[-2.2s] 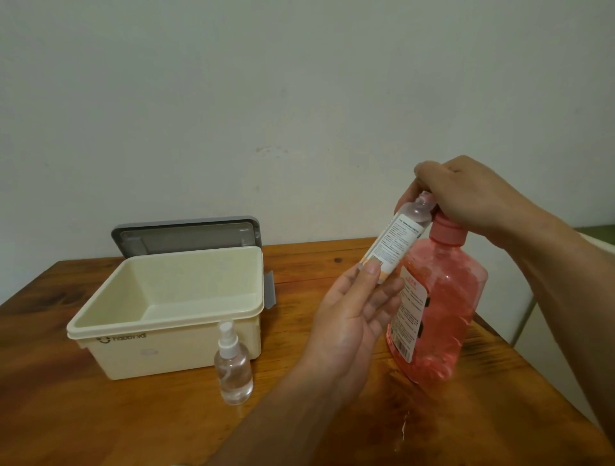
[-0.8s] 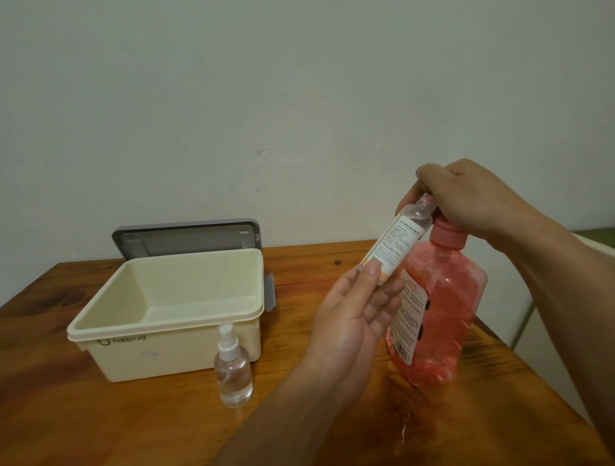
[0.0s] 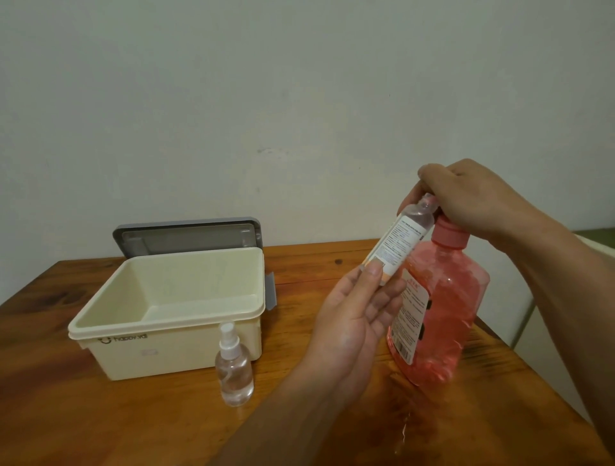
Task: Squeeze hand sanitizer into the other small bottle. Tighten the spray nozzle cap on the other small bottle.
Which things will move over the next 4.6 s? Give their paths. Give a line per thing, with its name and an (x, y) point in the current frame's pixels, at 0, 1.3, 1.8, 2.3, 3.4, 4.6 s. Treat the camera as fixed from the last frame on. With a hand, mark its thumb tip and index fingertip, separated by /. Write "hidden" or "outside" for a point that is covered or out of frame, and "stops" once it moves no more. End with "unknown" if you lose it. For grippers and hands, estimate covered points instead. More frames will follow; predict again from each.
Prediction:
small bottle with white label: (400, 241) (404, 240) (393, 247) (366, 267) (312, 306) (287, 365)
left hand: (384, 267)/(388, 256) (385, 267)/(396, 258) (370, 274)/(388, 269) (343, 296)/(365, 290) (292, 339)/(324, 323) outside/(239, 410)
right hand: (427, 174)/(405, 214) (426, 167)/(403, 212) (412, 152)/(401, 205) (402, 147)/(403, 189) (284, 327)/(288, 303) (267, 385)/(273, 351)

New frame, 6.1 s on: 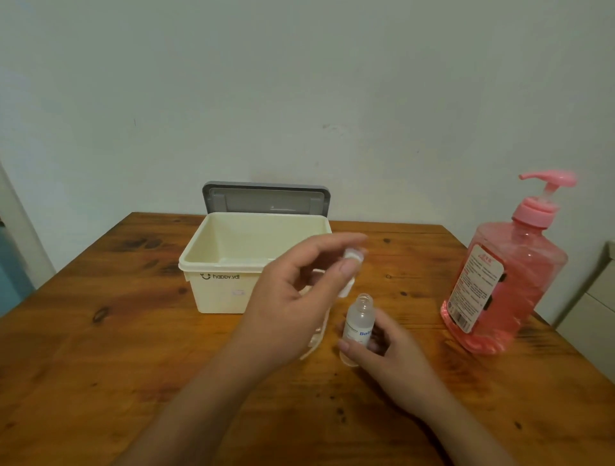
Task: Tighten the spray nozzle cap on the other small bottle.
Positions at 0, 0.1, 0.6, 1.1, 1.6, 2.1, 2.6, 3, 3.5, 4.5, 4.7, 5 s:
small bottle with white label: (357, 330) (357, 329) (358, 330) (358, 331) (358, 334) (356, 339) (350, 356) (345, 364) (343, 368) stops
white spray nozzle cap with tube: (349, 272) (352, 253) (357, 212) (373, 251) (367, 283) (366, 294) (356, 299) (351, 306) (352, 310) (347, 320) stops
left hand: (352, 263)/(368, 237) (352, 239)/(368, 217) (351, 197)/(358, 177) (373, 237)/(386, 221) (371, 269)/(383, 257) (368, 282)/(379, 267) (365, 322)/(367, 288) (353, 326)/(359, 300) (356, 335)/(360, 302) (356, 336)/(369, 307) (372, 339)/(373, 319) (360, 335)/(370, 316)
right hand: (339, 346)/(341, 317) (337, 346)/(341, 315) (338, 344)/(343, 313) (337, 343)/(340, 313) (338, 341)/(339, 311) (337, 347)/(337, 318) (333, 364)/(329, 338) (329, 375)/(322, 345) (327, 378)/(319, 342) (327, 381)/(317, 354) stops

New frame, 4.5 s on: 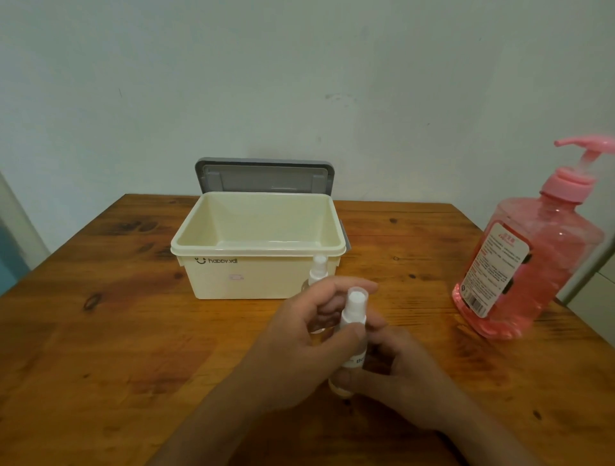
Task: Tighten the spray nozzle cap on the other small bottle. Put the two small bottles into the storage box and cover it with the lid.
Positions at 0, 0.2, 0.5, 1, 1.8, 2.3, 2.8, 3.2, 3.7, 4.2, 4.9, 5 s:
small bottle with white label: (349, 362) (348, 363) (349, 363) (348, 362) (352, 366) (349, 361) (370, 317) (362, 218) (292, 216) (277, 248) hidden hidden
white spray nozzle cap with tube: (355, 307) (356, 311) (356, 310) (356, 308) (357, 306) (355, 306) (385, 265) (364, 160) (260, 188) (249, 249) hidden hidden
small clear spray bottle: (318, 281) (318, 281) (318, 281) (318, 281) (318, 281) (318, 281) (318, 281) (312, 295) stops
left hand: (365, 325)/(380, 294) (383, 330)/(384, 307) (369, 325)/(380, 304) (373, 333)/(380, 298) (365, 328)/(377, 289) (371, 324)/(377, 282) (299, 260)/(304, 233) (321, 281)/(311, 242) (331, 298)/(313, 260) (331, 300)/(316, 266) (330, 300)/(317, 269) (329, 303)/(318, 270)
right hand: (332, 373)/(322, 344) (334, 374)/(324, 344) (333, 372)/(325, 345) (331, 372)/(323, 344) (337, 375)/(324, 340) (331, 374)/(320, 331) (361, 338)/(352, 286) (342, 225)/(344, 199) (280, 229)/(282, 208) (284, 255)/(276, 252) (279, 252)/(269, 243) (276, 238)/(266, 230)

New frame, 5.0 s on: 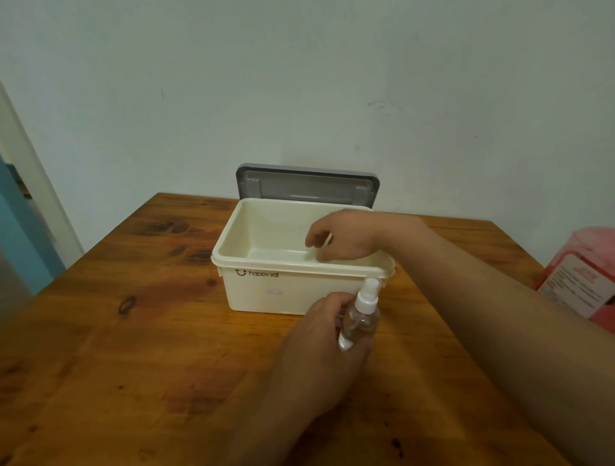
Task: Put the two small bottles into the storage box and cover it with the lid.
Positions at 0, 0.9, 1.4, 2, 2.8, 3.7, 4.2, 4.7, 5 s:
small clear spray bottle: (359, 317) (366, 305) (382, 267) (319, 237) (313, 256) (316, 260) (316, 260) hidden hidden
left hand: (377, 329)/(365, 291) (393, 319)/(360, 287) (372, 281)/(368, 282) (356, 277)/(368, 300) (358, 276)/(371, 305) (362, 289)/(374, 306) (367, 291)/(378, 311) (286, 206)/(304, 217) (231, 175)/(252, 184)
right hand: (316, 251)/(304, 241) (374, 341)/(372, 290) (384, 298)/(377, 246) (324, 247)/(321, 227) (327, 263)/(320, 252) (318, 237)/(318, 226) (380, 242)/(380, 218) (381, 244)/(381, 222) (384, 238)/(380, 221)

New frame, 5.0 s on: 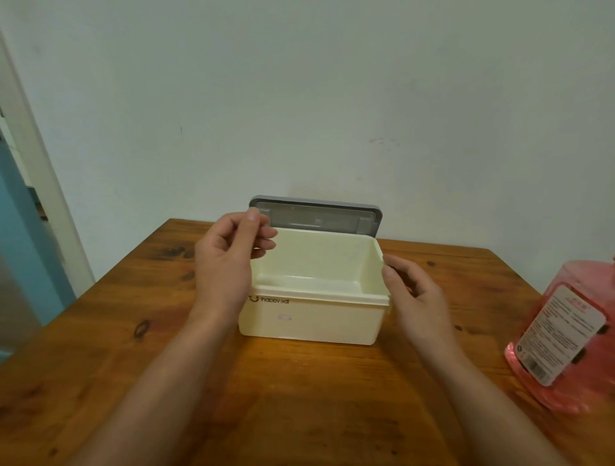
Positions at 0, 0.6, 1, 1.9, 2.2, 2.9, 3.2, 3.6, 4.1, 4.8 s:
gray storage box lid: (316, 216) (316, 216) (315, 215) (315, 229) (313, 228) (315, 239) (317, 243) (317, 250) (318, 256) (316, 257)
left hand: (250, 210)/(268, 218) (232, 185)/(232, 193) (254, 186)/(268, 204) (247, 211)/(256, 221) (253, 216)/(259, 219) (238, 227)/(255, 222) (235, 236)/(244, 224) (234, 249)/(243, 231) (234, 256)/(245, 243) (274, 292)/(255, 254)
right hand: (388, 268)/(383, 251) (398, 211)/(396, 215) (379, 191)/(368, 210) (383, 221)/(366, 234) (384, 228)/(367, 231) (395, 242)/(379, 236) (398, 250)/(389, 239) (400, 262)/(390, 244) (405, 272)/(392, 255) (377, 298)/(390, 256)

